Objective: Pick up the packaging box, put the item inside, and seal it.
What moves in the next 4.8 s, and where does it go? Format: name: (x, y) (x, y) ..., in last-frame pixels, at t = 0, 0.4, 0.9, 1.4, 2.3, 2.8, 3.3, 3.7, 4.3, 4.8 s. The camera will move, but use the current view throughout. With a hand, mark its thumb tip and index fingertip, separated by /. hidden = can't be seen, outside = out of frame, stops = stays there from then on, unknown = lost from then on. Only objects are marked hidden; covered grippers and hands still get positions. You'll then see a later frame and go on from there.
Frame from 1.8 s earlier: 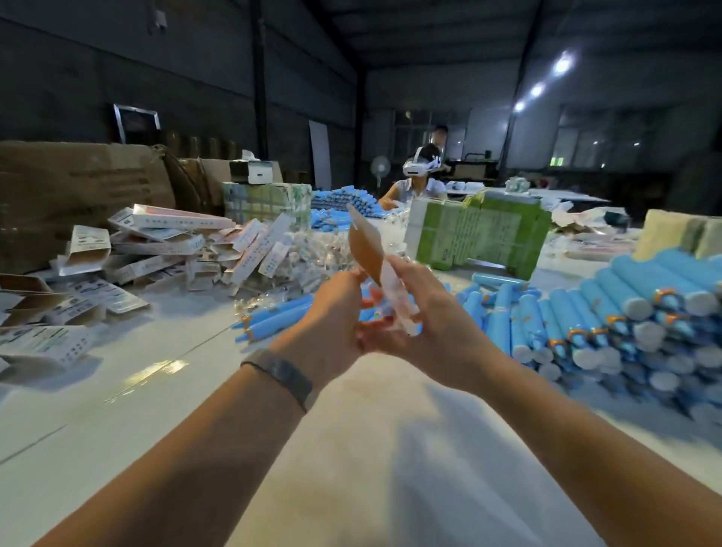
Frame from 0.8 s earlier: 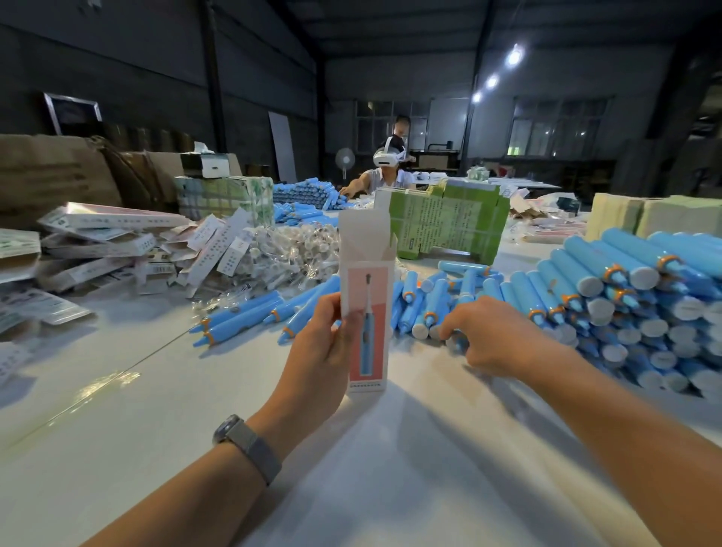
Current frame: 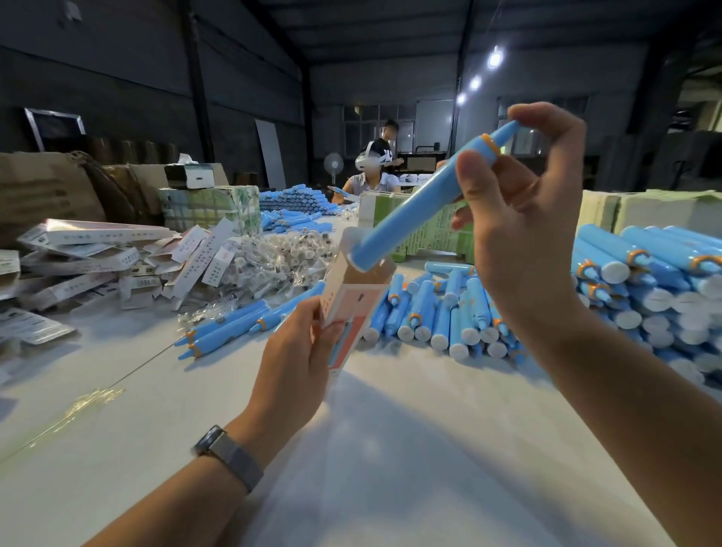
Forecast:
white and pink toothbrush box: (352, 307) (352, 309) (346, 307) (269, 283) (245, 283) (317, 291) (352, 309) (350, 311) (350, 326) (356, 341)
blue electric toothbrush handle: (429, 200) (395, 246) hidden hidden hidden hidden hidden hidden hidden hidden
wrapped white brush head: hidden hidden hidden hidden hidden (376, 231) (379, 266) (374, 274) hidden hidden
left hand: (333, 319)/(333, 310) (337, 322)/(332, 316) (336, 320)/(332, 309) (265, 297)/(255, 291) (251, 296)/(236, 289) (313, 310)/(295, 303) (346, 330)/(337, 315) (345, 328)/(335, 315) (349, 323)/(319, 268) (343, 312)/(330, 260)
right hand: (463, 155)/(507, 121) (397, 214)/(435, 180) (365, 295)/(365, 285) (342, 276)/(335, 268) (279, 250)/(281, 255) (383, 199)/(411, 153) (383, 251)/(398, 247) (371, 272)/(383, 274) (362, 307)/(343, 273) (350, 300)/(376, 245)

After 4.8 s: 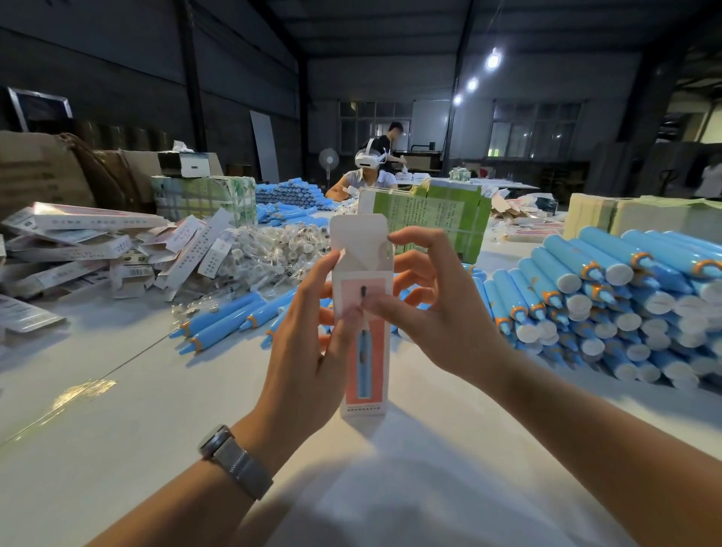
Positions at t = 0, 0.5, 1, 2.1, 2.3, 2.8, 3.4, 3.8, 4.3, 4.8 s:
left hand: (351, 307)/(340, 252) (355, 305)/(348, 261) (355, 307)/(349, 262) (355, 309)/(355, 268) (355, 310)/(352, 266) (348, 293)/(356, 279) (358, 301)/(356, 268) (361, 305)/(353, 255) (357, 307)/(356, 257) (356, 305)/(358, 268)
right hand: (360, 294)/(389, 238) (362, 290)/(383, 238) (362, 294)/(371, 266) (369, 271)/(371, 281) (367, 276)/(363, 270) (367, 286)/(362, 277) (369, 273)/(363, 273) (371, 270)/(370, 274) (374, 272)/(375, 272) (368, 290)/(367, 272)

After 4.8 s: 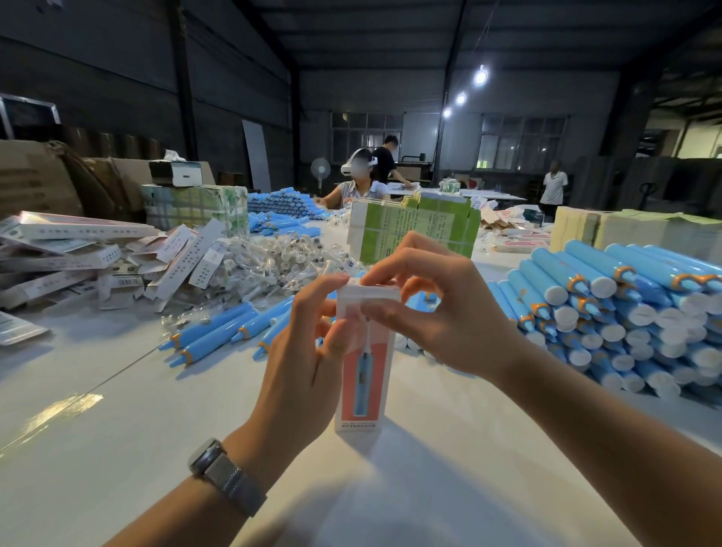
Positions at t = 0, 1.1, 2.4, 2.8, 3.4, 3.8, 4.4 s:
white and pink toothbrush box: (18, 328) (18, 328) (18, 328) (18, 328) (18, 328) (18, 328) outside

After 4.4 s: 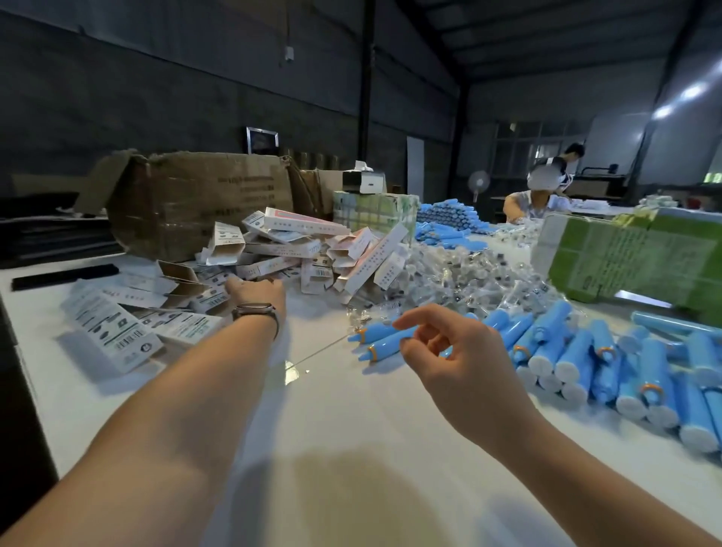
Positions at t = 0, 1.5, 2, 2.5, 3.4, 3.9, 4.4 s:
white and pink toothbrush box: (239, 289) (617, 396) (628, 411) (561, 369) (549, 346) (429, 289) (399, 279)
blue electric toothbrush handle: hidden hidden (651, 362) (688, 244) (580, 275) (431, 265) (412, 263)
left hand: (264, 295)/(272, 291) (565, 327)/(552, 296) (567, 367)/(562, 339) (534, 347)/(515, 322) (524, 347)/(494, 334) (429, 297)/(402, 287) (405, 294)/(385, 281)
right hand: (403, 340)/(391, 337) (603, 359)/(572, 303) (638, 393)/(614, 375) outside (607, 229)/(628, 211) (533, 283)/(528, 272) (451, 300)/(444, 286)

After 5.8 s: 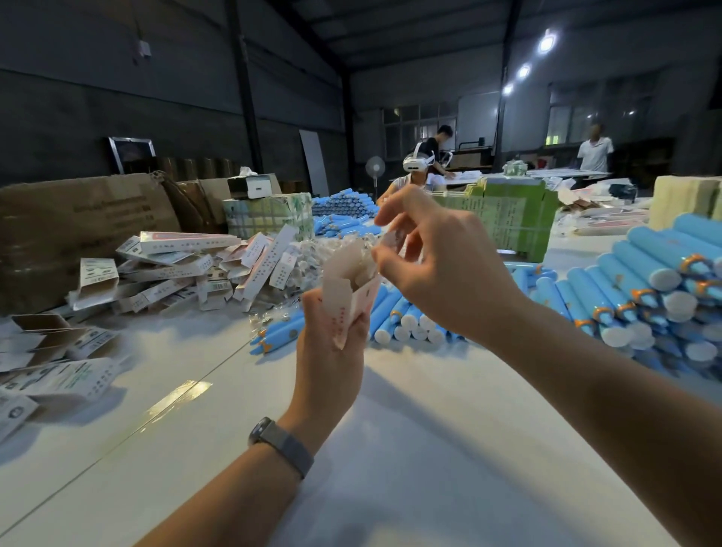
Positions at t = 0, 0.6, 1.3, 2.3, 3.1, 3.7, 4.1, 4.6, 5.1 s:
white and pink toothbrush box: (350, 299) (356, 300) (376, 338) (376, 344) stops
left hand: (365, 311)/(341, 299) (374, 315)/(353, 302) (351, 292)/(351, 253) (349, 292)/(366, 266) (350, 293)/(357, 262) (353, 291)/(367, 267) (356, 290)/(376, 264) (353, 279)/(368, 278) (358, 280)/(367, 272)
right hand: (373, 247)/(375, 221) (366, 261)/(375, 271) (365, 290)/(382, 242) (364, 290)/(367, 269) (367, 288)/(372, 267) (369, 288)/(384, 281) (380, 275)/(390, 281) (372, 282)/(373, 274) (378, 279)/(374, 267)

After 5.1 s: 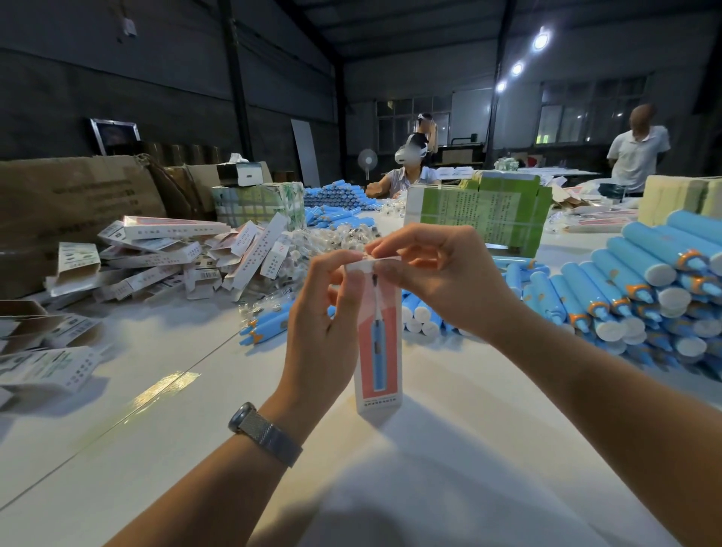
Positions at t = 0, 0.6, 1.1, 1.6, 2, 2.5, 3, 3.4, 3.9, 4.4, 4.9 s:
left hand: (357, 268)/(366, 260) (361, 273)/(359, 242) (361, 276)/(362, 240) (357, 273)/(361, 252) (358, 271)/(362, 261) (354, 269)/(355, 257) unknown
right hand: (377, 268)/(372, 255) (377, 257)/(373, 253) (381, 254)/(378, 251) (378, 274)/(370, 254) (377, 272)/(366, 250) (362, 294)/(363, 239) unknown

